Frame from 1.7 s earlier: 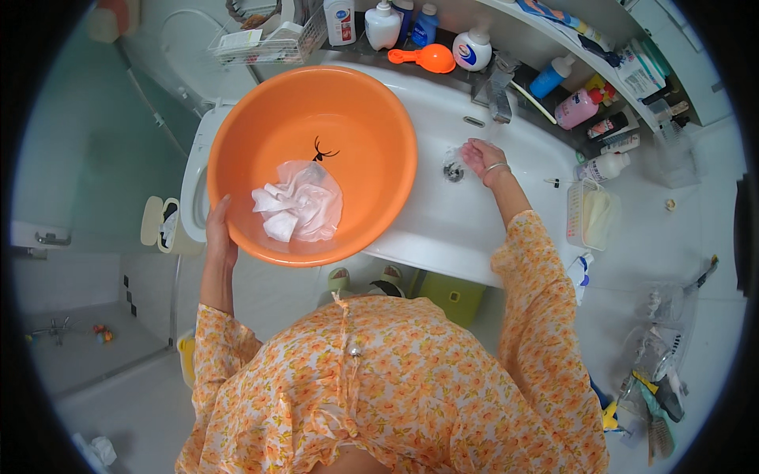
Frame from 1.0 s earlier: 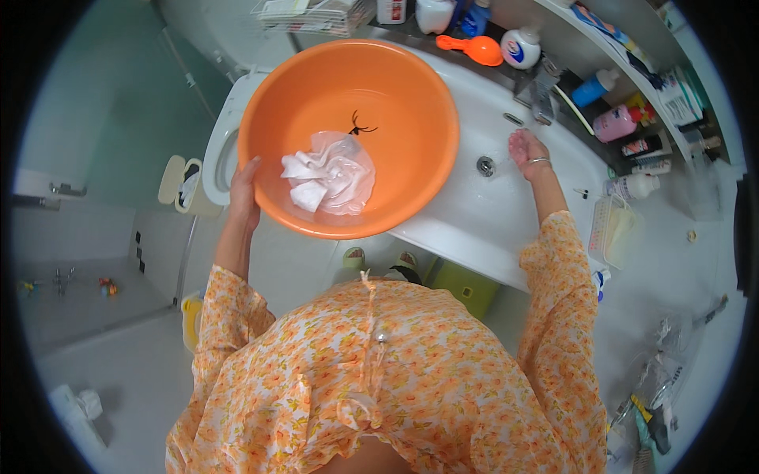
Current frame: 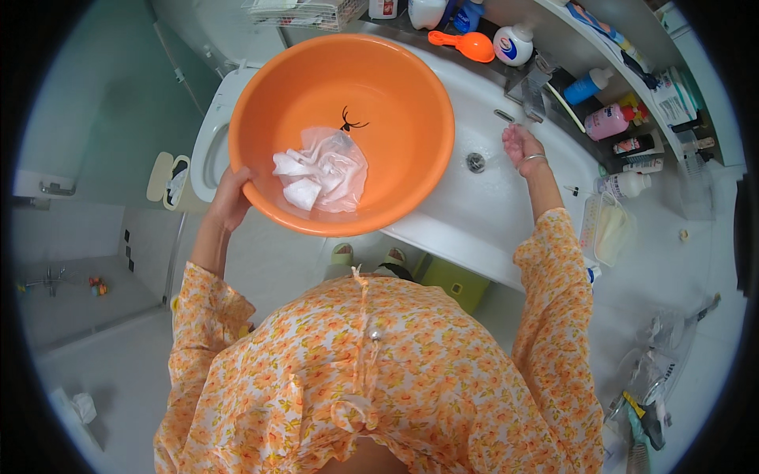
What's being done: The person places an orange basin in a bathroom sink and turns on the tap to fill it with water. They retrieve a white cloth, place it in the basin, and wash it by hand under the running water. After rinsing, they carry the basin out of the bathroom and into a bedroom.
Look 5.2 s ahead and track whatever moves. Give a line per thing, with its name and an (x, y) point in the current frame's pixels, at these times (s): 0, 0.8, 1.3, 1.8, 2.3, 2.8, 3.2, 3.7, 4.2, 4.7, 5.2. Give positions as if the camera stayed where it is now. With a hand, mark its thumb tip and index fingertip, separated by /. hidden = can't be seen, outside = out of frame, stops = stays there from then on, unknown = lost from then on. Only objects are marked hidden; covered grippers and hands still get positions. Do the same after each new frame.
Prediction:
orange plastic basin: (343, 135) (462, 161) (474, 159) stops
white cloth: (321, 171) (321, 171) (321, 171) (321, 171) (457, 172) (483, 161) (490, 163) (475, 162) (476, 163) (463, 167) (467, 164)
left hand: (254, 166)/(261, 153) (400, 170)/(398, 160) (428, 176)/(421, 159) (423, 177)/(416, 157) stops
right hand: (516, 125)/(511, 127) (557, 137)/(551, 137) (536, 143)/(532, 144) (520, 153)/(515, 155) (478, 171)/(477, 167) (494, 164)/(496, 157) (478, 181)/(478, 172) (471, 169)/(473, 159) (465, 170)/(468, 153) (492, 156)/(487, 150) (481, 153)/(480, 152)

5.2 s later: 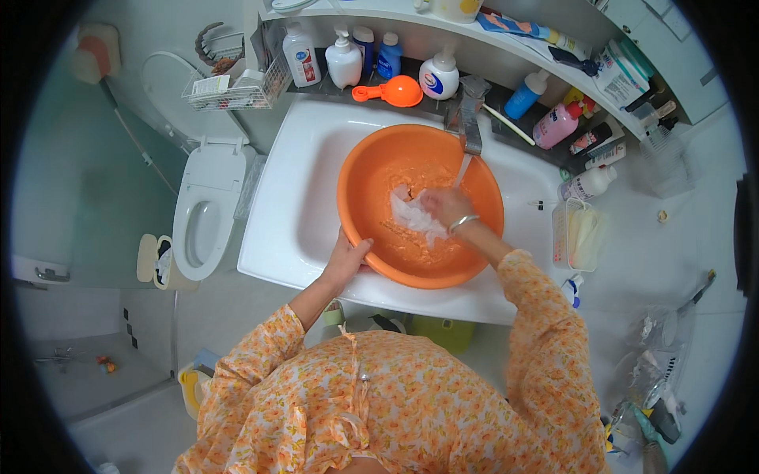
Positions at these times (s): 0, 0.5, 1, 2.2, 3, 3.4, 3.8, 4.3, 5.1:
white cloth: (416, 214) (416, 217) (416, 217) (438, 196) (420, 208) (417, 214) (417, 214) (417, 214) (426, 200)
right hand: (430, 199)/(430, 197) (483, 90)/(474, 98) (489, 92)/(484, 97) (428, 211)/(424, 199) (423, 222)/(421, 209) (502, 131)/(494, 137) (486, 91)/(482, 98) (460, 174)/(455, 179) (428, 204)/(432, 190)

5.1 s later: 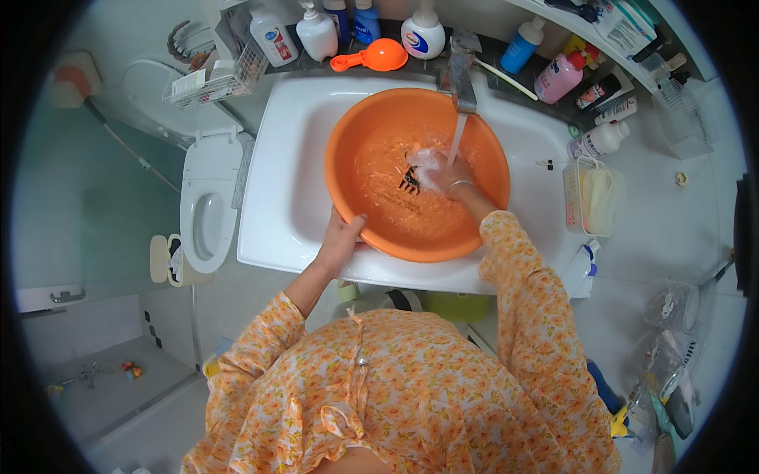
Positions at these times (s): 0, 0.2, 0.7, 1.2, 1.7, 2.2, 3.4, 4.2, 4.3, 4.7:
white cloth: (427, 166) (419, 169) (430, 169) (413, 167) (421, 168) (410, 180) (395, 190) stops
right hand: (430, 171)/(433, 155) (414, 183)/(410, 167) (443, 165)/(443, 148) (432, 185)/(430, 169) (421, 181)/(427, 164) (438, 187)/(440, 182) (468, 45)/(471, 40) (532, 43)/(531, 41) (525, 45)/(526, 43) (499, 60)/(496, 43)

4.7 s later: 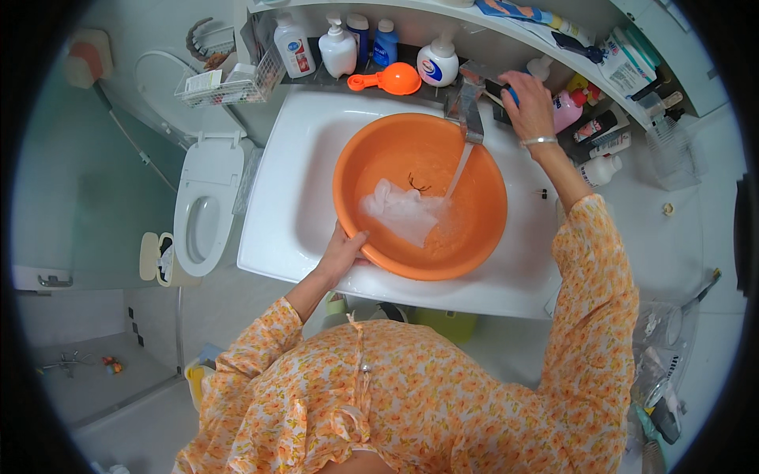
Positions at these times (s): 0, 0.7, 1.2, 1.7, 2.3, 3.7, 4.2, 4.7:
orange plastic basin: (420, 197) (418, 198) (408, 197) (294, 253) (197, 371) (275, 353) (267, 361) (267, 361)
left hand: (367, 234)/(362, 220) (370, 229)/(357, 214) (357, 231)/(349, 208) (264, 295)/(245, 259) (203, 408)/(184, 392) (297, 375)/(296, 375) (276, 406)/(278, 404) (316, 446)/(317, 446)
right hand: (507, 95)/(506, 79) (505, 123)/(506, 95) (480, 222)/(473, 226) (439, 232)/(436, 223) (288, 319)/(289, 304) (301, 330)/(300, 325) (315, 324)/(313, 318) (247, 309)/(249, 313)

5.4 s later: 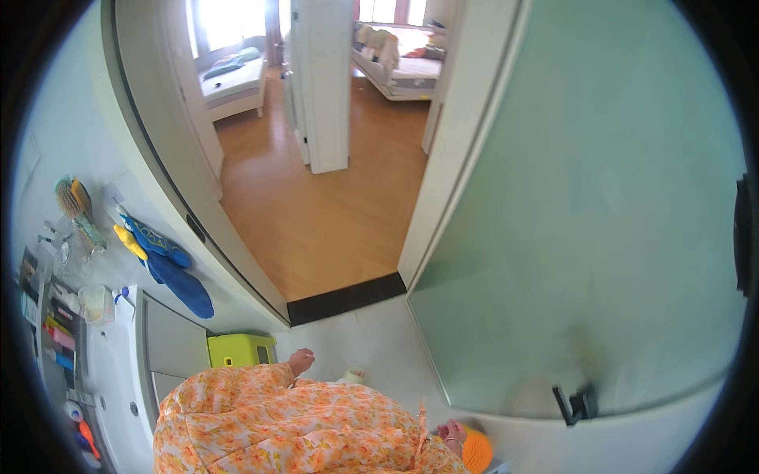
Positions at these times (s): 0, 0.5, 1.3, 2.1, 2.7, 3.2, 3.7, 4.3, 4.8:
blue hand towel: (174, 270) (174, 270) (183, 262) (167, 261) (161, 260) (168, 292) hidden hidden hidden
left hand: (313, 359)/(312, 355) (312, 316)/(309, 314) (218, 280)/(214, 279) (164, 270)/(175, 272) (171, 283)/(182, 276) (168, 312)/(174, 307) (256, 296)/(260, 298) (232, 222)/(234, 223) (219, 170)/(219, 171)
right hand: (448, 424)/(444, 426) (431, 307)/(430, 307) (246, 243)/(240, 240) (165, 256)/(172, 269) (177, 283)/(163, 275) (249, 255)/(246, 257) (290, 173)/(289, 174) (308, 138)/(309, 140) (289, 126)/(291, 130)

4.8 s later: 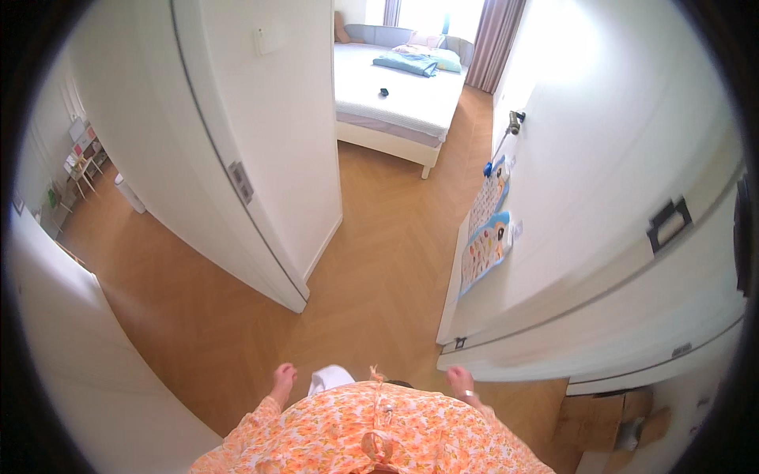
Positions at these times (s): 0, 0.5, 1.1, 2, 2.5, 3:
small black device: (383, 91) (383, 91) (383, 91) (383, 91) (388, 102) (338, 68)
left hand: (292, 369)/(293, 366) (315, 268)/(317, 272) (336, 207)/(336, 209) (338, 147)/(337, 151) (376, 158)/(375, 166) (352, 91)/(348, 97)
right hand: (449, 372)/(448, 373) (441, 265)/(441, 267) (441, 156)/(442, 158) (389, 100)/(399, 97) (389, 112)/(394, 111) (342, 72)/(333, 72)

